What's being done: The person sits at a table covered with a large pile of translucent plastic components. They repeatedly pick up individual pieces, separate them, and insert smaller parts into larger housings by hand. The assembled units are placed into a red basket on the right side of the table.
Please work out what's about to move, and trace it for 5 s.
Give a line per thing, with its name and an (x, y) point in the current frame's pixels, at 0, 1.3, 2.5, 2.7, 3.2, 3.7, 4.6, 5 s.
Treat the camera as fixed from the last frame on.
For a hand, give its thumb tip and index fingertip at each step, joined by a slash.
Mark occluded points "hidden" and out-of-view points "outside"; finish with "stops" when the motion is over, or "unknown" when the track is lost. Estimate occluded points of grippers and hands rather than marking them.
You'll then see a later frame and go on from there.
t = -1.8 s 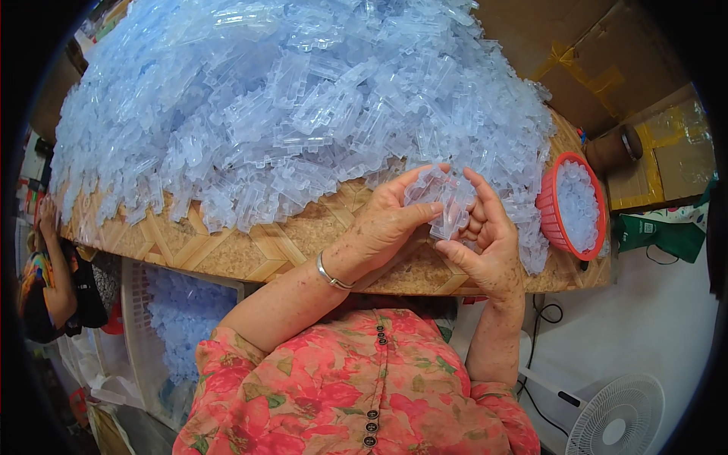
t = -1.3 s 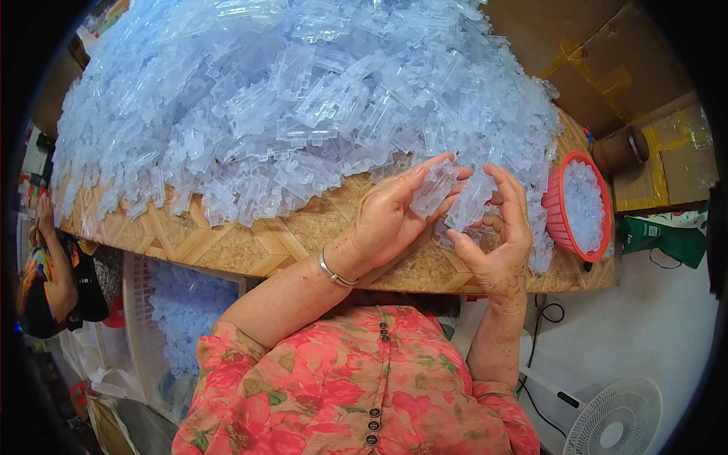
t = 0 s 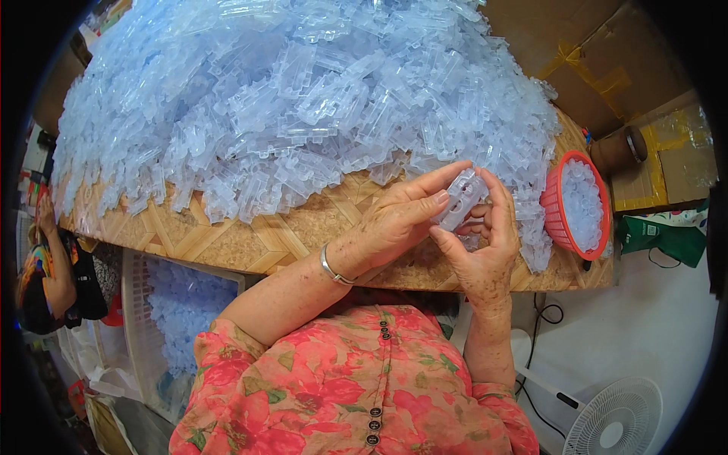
translucent plastic housing half: (458, 198) (457, 200) (463, 212) (462, 221) (404, 240) (409, 233) stops
translucent plastic housing half: (464, 201) (462, 202) (466, 212) (467, 222) (407, 240) (412, 234) stops
left hand: (449, 190)/(468, 167) (451, 199)/(467, 169) (461, 232)/(476, 184) (451, 234)/(469, 201) (388, 249)/(403, 226) (399, 249)/(410, 217) stops
right hand: (434, 229)/(480, 170) (430, 229)/(480, 170) (439, 228)/(485, 181) (459, 241)/(482, 200) (404, 254)/(415, 227) (582, 178)/(585, 161) (495, 251)/(497, 244) (498, 264)/(501, 242)

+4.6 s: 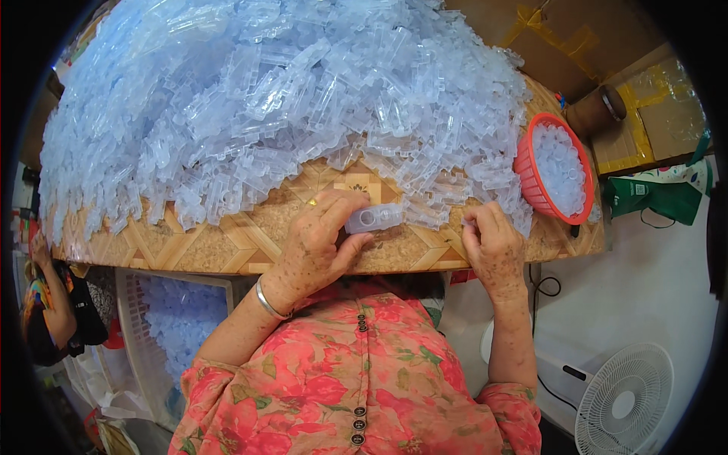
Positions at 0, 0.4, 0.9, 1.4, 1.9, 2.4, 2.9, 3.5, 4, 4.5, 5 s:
translucent plastic housing half: (374, 218) (374, 218) (377, 218) (373, 222) (377, 219) (376, 229) (364, 231) (362, 236) (366, 234) (195, 316) hidden
translucent plastic housing half: (378, 218) (378, 217) (381, 218) (375, 221) (380, 219) (379, 230) (367, 232) (364, 235) (368, 234) (198, 316) hidden
small round plastic cap: hidden (467, 232) (423, 231) hidden hidden hidden hidden hidden hidden hidden hidden
left hand: (365, 235)/(367, 203) (366, 236)/(368, 201) (368, 237)/(368, 200) (371, 235)/(371, 201) (368, 230)/(373, 201) (359, 242)/(362, 212) (361, 236)/(357, 209) (357, 235)/(375, 216) (352, 240)/(369, 215) (187, 326)/(183, 314) (268, 288)/(270, 256)
right hand: (471, 225)/(472, 218) (477, 239)/(476, 215) (422, 242)/(427, 221) (379, 230)/(376, 211) (377, 224)/(376, 207) (385, 232)/(394, 196) (375, 232)/(382, 220) (356, 231)/(369, 228) (352, 232)/(364, 230) (363, 240)/(362, 216) (369, 237)/(365, 224)

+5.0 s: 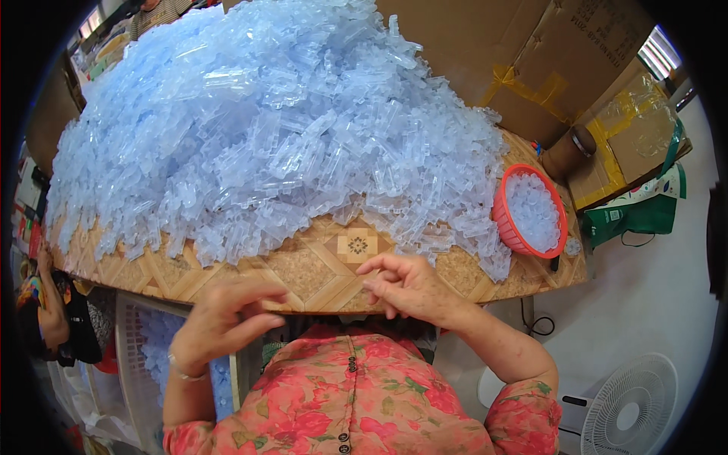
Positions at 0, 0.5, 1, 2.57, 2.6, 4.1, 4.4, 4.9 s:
translucent plastic housing half: hidden hidden hidden (382, 256) (381, 253) (379, 247) (376, 247) (370, 241)
translucent plastic housing half: hidden hidden hidden hidden hidden hidden (462, 125) (404, 247)
left hand: (279, 322)/(281, 295) (405, 281)/(409, 258) (387, 271)/(393, 247) (360, 245)/(385, 243) (354, 240)/(383, 239) (369, 247)/(386, 233) (365, 243)/(383, 231) (380, 250)/(381, 225)
right hand: (365, 282)/(360, 272) (498, 146)/(504, 136) (494, 145)/(495, 136) (440, 255)/(444, 235) (442, 256)/(446, 235) (443, 122)/(452, 126) (452, 124)/(452, 123) (401, 249)/(407, 227)

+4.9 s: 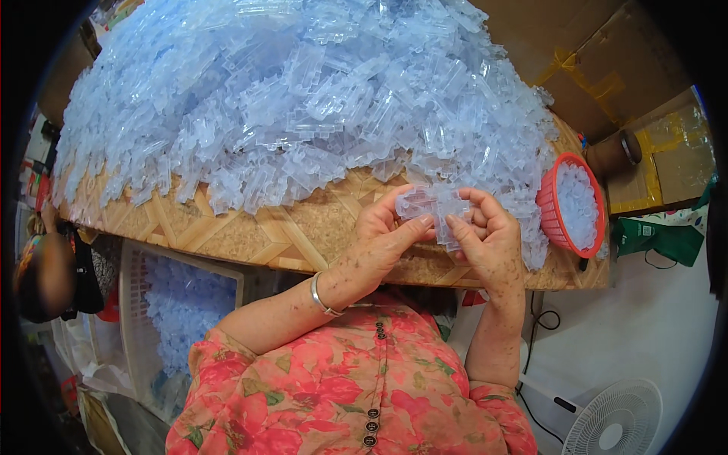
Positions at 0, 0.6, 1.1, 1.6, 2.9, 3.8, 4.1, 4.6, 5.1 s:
translucent plastic housing half: (416, 204) (414, 210) (432, 213) (440, 213) (439, 216) (408, 241) stops
translucent plastic housing half: (450, 216) (445, 228) (451, 220) (446, 216) (443, 217) (411, 242) (419, 241) stops
left hand: (427, 215)/(429, 188) (430, 228)/(432, 193) (420, 218)/(442, 193) (420, 219)/(446, 188) (424, 227)/(436, 187) (396, 252)/(406, 227) (406, 253)/(416, 224) (406, 257)/(413, 221) (401, 253)/(411, 221)
right hand: (448, 219)/(456, 195) (435, 267)/(452, 193) (427, 246)/(466, 183) (420, 242)/(468, 185) (420, 243)/(460, 188) (535, 200)/(544, 187) (564, 203)/(567, 200) (582, 198)/(583, 195) (483, 250)/(488, 242)

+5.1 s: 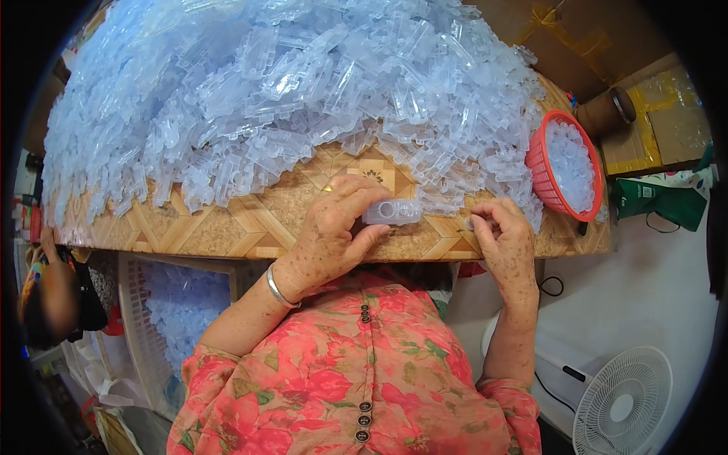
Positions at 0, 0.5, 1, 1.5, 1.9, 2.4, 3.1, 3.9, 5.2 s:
translucent plastic housing half: (391, 212) (394, 213) (392, 215) (386, 220) (373, 223) (370, 227) (361, 226) hidden hidden
translucent plastic housing half: (395, 212) (397, 212) (396, 215) (390, 221) (376, 224) (372, 228) (362, 229) hidden hidden
small round plastic cap: (471, 222) (420, 220) hidden hidden hidden hidden hidden hidden hidden
left hand: (381, 229)/(388, 194) (383, 229)/(387, 196) (383, 226)/(390, 197) (372, 234)/(375, 205) (365, 237)/(372, 205) (360, 220)/(372, 205) (352, 215)/(363, 201) (194, 342)/(179, 334) (397, 228)/(406, 202)
right hand: (472, 218)/(477, 209) (421, 229)/(426, 204) (394, 222)/(397, 203) (380, 228)/(388, 203) (383, 223)/(403, 205) (364, 215)/(385, 226) (353, 219)/(365, 238) (369, 239)/(376, 224) (531, 75)/(528, 59)

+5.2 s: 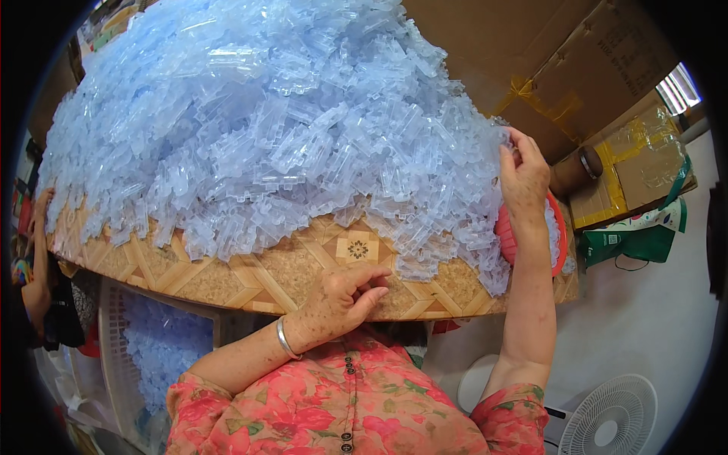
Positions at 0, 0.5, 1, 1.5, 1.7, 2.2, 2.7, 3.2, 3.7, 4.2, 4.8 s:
translucent plastic housing half: (505, 140) (357, 274) (364, 275) (366, 270) (368, 273) (365, 271) (377, 265) (385, 270) (391, 277) (393, 283) (393, 285)
translucent plastic housing half: hidden hidden (411, 267) (415, 266) (415, 266) (415, 273) (406, 272) (393, 272) (394, 278) (396, 283) (397, 286)
left hand: (378, 291)/(386, 269) (356, 271)/(364, 241) (365, 279)/(368, 249) (364, 287)/(369, 247) (367, 289)/(370, 251) (365, 286)/(362, 254) (389, 280)/(377, 254) (372, 274)/(381, 253) (379, 290)/(394, 244) (385, 298)/(401, 248) (383, 303)/(401, 252)
right hand: (502, 151)/(500, 135) (386, 280)/(386, 250) (402, 281)/(416, 249) (422, 281)/(432, 260) (423, 284)/(431, 269) (418, 291)/(427, 286) (394, 293)/(401, 276) (382, 298)/(400, 269) (378, 305)/(412, 247) (381, 304)/(412, 251) (375, 310)/(414, 255)

